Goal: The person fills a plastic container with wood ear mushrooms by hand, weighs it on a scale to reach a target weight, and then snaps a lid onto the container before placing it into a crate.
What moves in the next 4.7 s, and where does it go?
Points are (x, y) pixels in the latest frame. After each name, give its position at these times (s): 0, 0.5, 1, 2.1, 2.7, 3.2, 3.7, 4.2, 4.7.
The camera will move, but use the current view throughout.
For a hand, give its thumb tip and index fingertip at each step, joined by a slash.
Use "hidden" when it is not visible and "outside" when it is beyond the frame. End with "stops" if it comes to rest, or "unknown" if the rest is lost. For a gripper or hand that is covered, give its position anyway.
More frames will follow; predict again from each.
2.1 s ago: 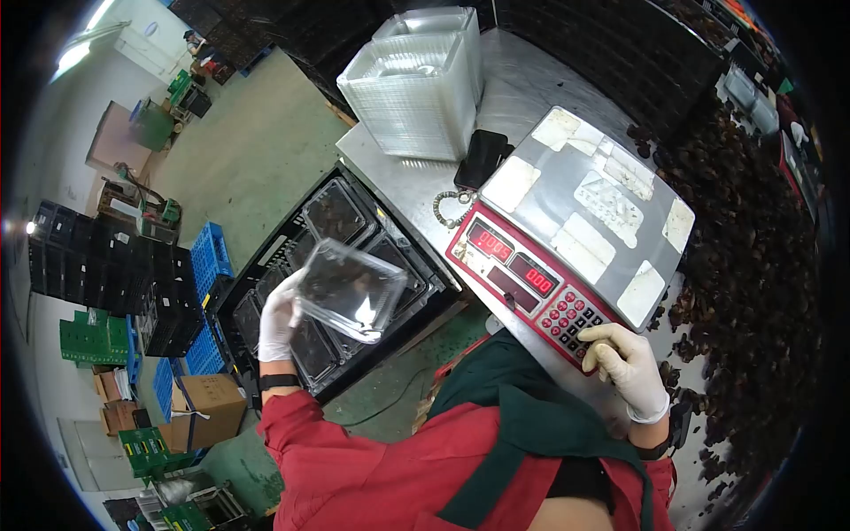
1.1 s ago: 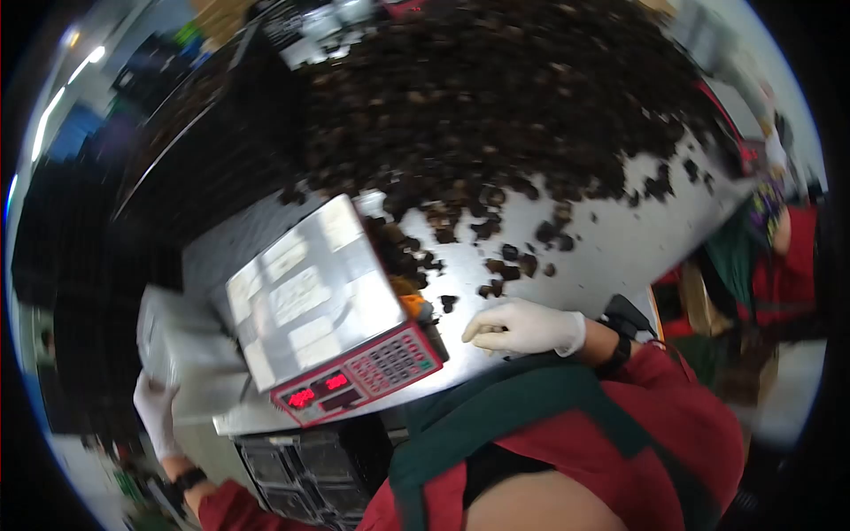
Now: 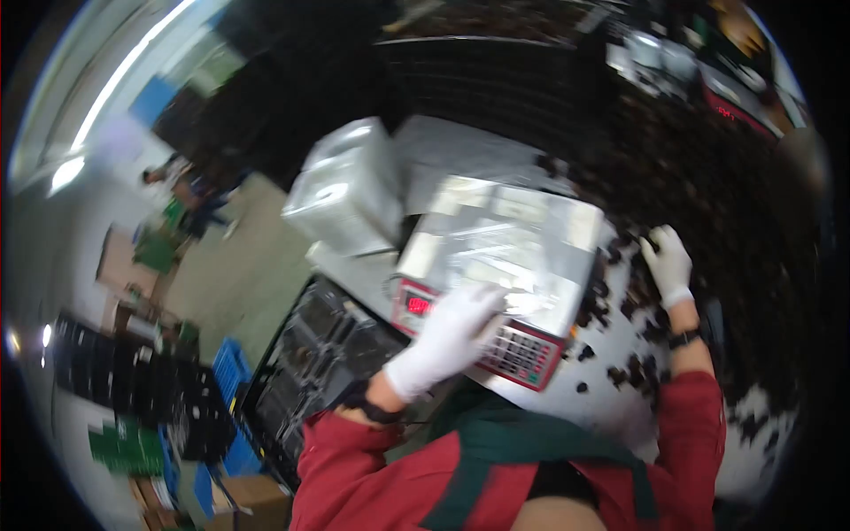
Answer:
clear plastic clamshell container: (491, 265) (519, 251) (528, 262) (518, 268) (534, 266) (540, 268) (540, 268) (540, 268) (552, 267)
handful of wood ear mushrooms: hidden (673, 276) (644, 245) (519, 272) (530, 268) (543, 280) stops
left hand: (500, 320)/(506, 293) (472, 302)/(479, 284) (485, 308)/(498, 290) (489, 284)/(486, 272) (494, 334)/(498, 320) (479, 272)/(490, 258) (495, 257)/(496, 255) (501, 268)/(507, 260) (548, 295)/(568, 271)
right hand: (640, 242)/(649, 239) (696, 243)/(689, 239) (660, 220)/(647, 209) (530, 229)/(523, 236) (516, 329)/(507, 301) (676, 426)/(682, 406) (643, 462)/(646, 449) (620, 455)/(620, 445) (641, 401)/(658, 372)

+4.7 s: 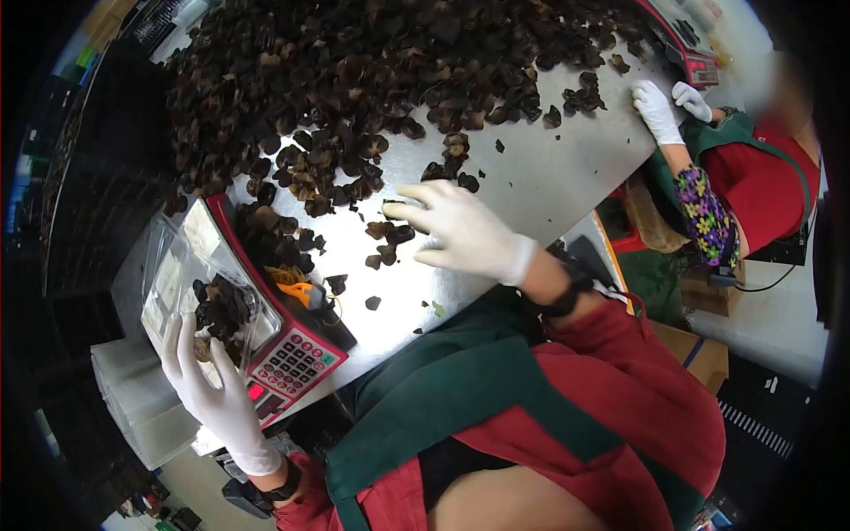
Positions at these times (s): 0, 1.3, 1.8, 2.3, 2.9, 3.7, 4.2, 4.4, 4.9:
handful of wood ear mushrooms: hidden (447, 167) (461, 144) (202, 303) hidden hidden hidden hidden hidden
left hand: (213, 343)/(193, 315) (425, 186)/(416, 172) (394, 248)/(397, 242) (183, 382)/(161, 360) (201, 393)/(185, 378) (208, 335)/(182, 310) (220, 334)/(197, 311) stops
right hand: (422, 248)/(395, 215) (448, 182)/(442, 152) (464, 103)/(436, 120) (170, 260)/(174, 291) (208, 395)/(183, 363) (494, 207)/(476, 173) (345, 159)/(342, 145) (386, 156)/(384, 137) (328, 176)/(323, 173)

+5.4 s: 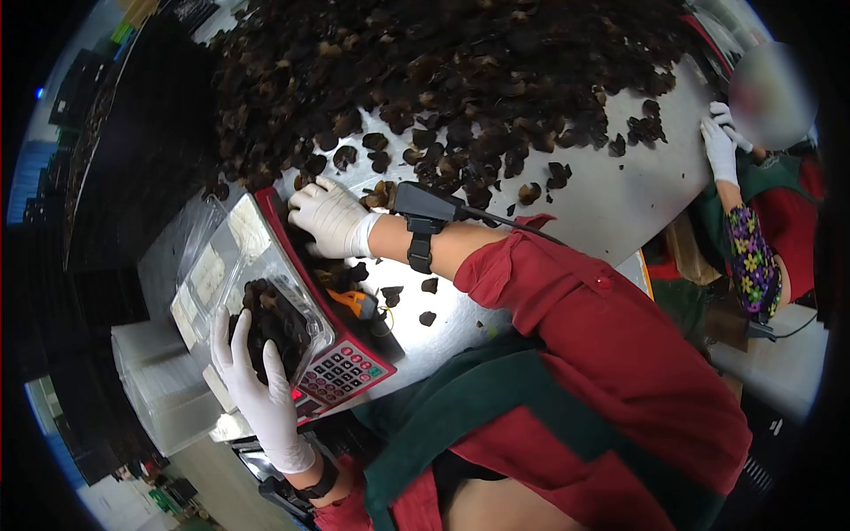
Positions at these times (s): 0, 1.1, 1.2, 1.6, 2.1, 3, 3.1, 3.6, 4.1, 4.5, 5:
clear plastic clamshell container: (262, 308) (267, 307) (267, 307) (266, 309) (269, 304) (261, 309) (253, 316) stops
handful of wood ear mushrooms: hidden hidden hidden (482, 160) (513, 159) (387, 180) (303, 221) (248, 347) hidden hidden hidden
left hand: (267, 343)/(245, 315) (265, 344)/(242, 314) (264, 344)/(241, 314) (265, 341)/(242, 313) (264, 342)/(242, 314) (259, 379)/(223, 349) (263, 380)/(212, 356) (230, 376)/(216, 370) (231, 394)/(212, 391) (262, 401)/(245, 398) (257, 420)/(238, 420)
right hand: (310, 251)/(300, 220) (545, 186)/(537, 175) (597, 232)/(591, 223) (488, 184)/(477, 128) (500, 127)/(494, 121) (385, 140)/(363, 170) (289, 182)/(276, 212) (224, 331)/(218, 317) (255, 402)/(208, 370) (277, 405)/(264, 386) (279, 371)/(250, 340)

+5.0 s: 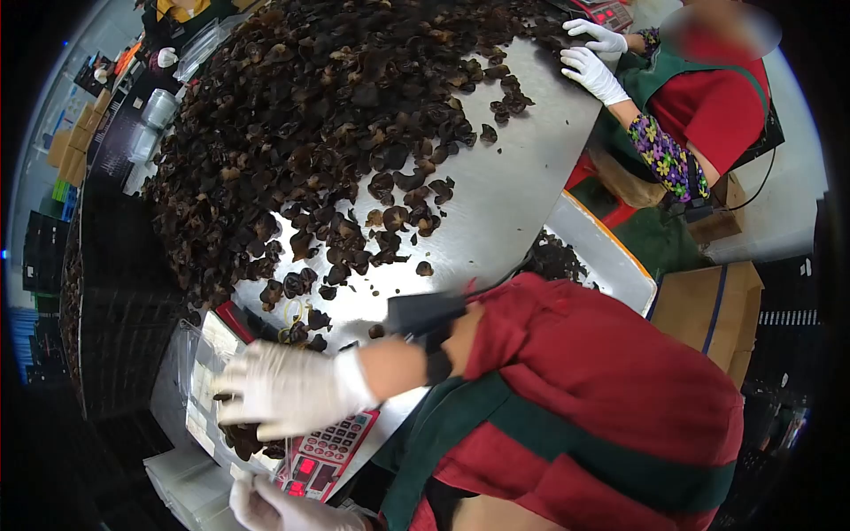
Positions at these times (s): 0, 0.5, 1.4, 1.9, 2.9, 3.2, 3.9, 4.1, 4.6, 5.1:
clear plastic clamshell container: (232, 405) (232, 405) (232, 405) (232, 405) (250, 396) stops
handful of wood ear mushrooms: hidden hidden (423, 209) (300, 322) hidden hidden hidden hidden hidden hidden
handful of wood ear mushrooms: hidden hidden hidden hidden hidden hidden (254, 194) (256, 185) (267, 218) (230, 270)
left hand: (257, 473)/(243, 475) (429, 377)/(422, 337) (371, 429)/(363, 407) (381, 460)/(371, 434) (271, 449)/(232, 430) (271, 449)/(238, 430) (265, 452)/(229, 434) (267, 470)/(224, 456) (287, 492)/(249, 480) (283, 490)/(245, 478)
right hand: (263, 430)/(233, 410) (454, 174)/(424, 159) (421, 175)/(404, 200) (273, 310)/(280, 321) (219, 236)/(202, 213) (178, 246)/(157, 235) (247, 190)/(244, 200) (247, 190)/(249, 196) (258, 221)/(260, 218) (234, 253)/(219, 265)

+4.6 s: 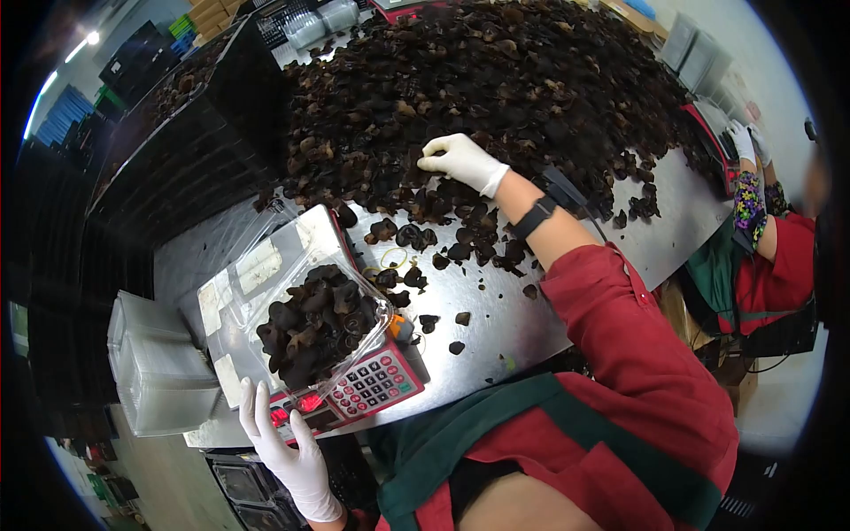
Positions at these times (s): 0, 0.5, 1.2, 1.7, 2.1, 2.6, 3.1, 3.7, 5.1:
clear plastic clamshell container: (308, 308) (308, 308) (308, 308) (308, 308) (308, 308) (308, 308) (308, 308) (309, 308) (319, 366)
handful of wood ear mushrooms: (428, 167) (415, 183) (321, 307) (333, 265) (352, 340) (354, 256) (441, 261) hidden hidden
left hand: (289, 418)/(259, 385) (288, 415)/(260, 381) (209, 438)/(177, 416) (196, 380)/(173, 351) (202, 346)/(185, 319) (193, 341)/(180, 314) (206, 301)/(203, 283) (235, 292)/(215, 272) (306, 447)/(276, 419)
right hand: (420, 164)/(420, 163) (433, 171)/(405, 171) (332, 302)/(309, 301) (321, 285)/(301, 270) (339, 350)/(307, 329) (329, 248)/(332, 253) (429, 241)/(435, 243) (390, 377)/(332, 361) (367, 351)/(379, 360)

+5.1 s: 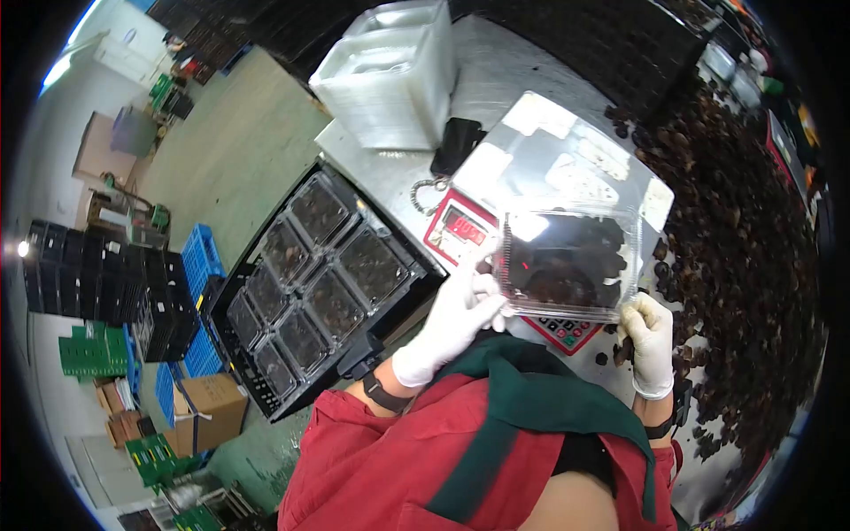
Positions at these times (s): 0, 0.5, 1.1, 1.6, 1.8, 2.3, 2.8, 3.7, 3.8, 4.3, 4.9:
clear plastic clamshell container: (567, 263) (242, 286) hidden hidden hidden hidden hidden hidden hidden hidden hidden
clear plastic clamshell container: hidden hidden hidden outside (554, 97) (620, 208) (611, 217) (644, 220) (632, 220) (623, 215) (633, 242)
handful of wood ear mushrooms: hidden hidden hidden hidden hidden hidden (729, 266) (651, 245) (643, 238) (636, 240) (665, 276)
left hand: (503, 297)/(491, 243) (258, 314)/(251, 306) (363, 86)/(366, 77) (392, 23)/(384, 23) (521, 181)/(535, 171) (598, 290)/(616, 268) (573, 267)/(578, 240) (605, 229)/(634, 199) (600, 226)/(623, 195) (591, 232)/(599, 209) (602, 236)/(631, 225)
right hand: (623, 310)/(617, 323) (569, 318)/(554, 309) (644, 338)/(628, 330) (709, 311)/(707, 300) (719, 257)/(722, 246) (695, 181)/(701, 160) (739, 234)/(732, 226) (642, 201)/(616, 203) (647, 203)/(621, 211) (630, 237)/(628, 221) (676, 257)/(685, 237)

